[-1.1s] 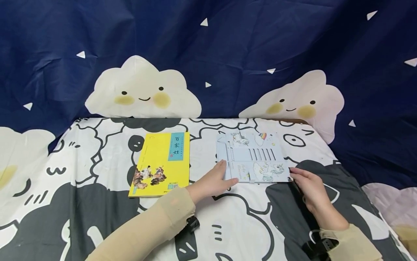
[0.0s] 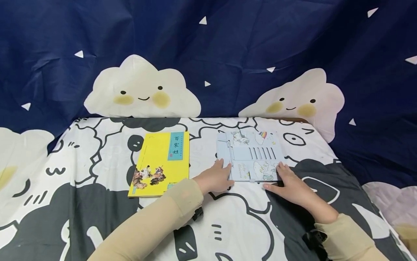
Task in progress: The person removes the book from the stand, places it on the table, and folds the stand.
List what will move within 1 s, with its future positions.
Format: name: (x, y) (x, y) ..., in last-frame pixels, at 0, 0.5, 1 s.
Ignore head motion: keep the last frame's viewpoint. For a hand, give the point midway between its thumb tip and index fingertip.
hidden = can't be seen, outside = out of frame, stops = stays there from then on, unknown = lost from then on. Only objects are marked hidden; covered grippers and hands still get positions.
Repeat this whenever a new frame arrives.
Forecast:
right hand: (274, 176) (265, 171) (260, 155)

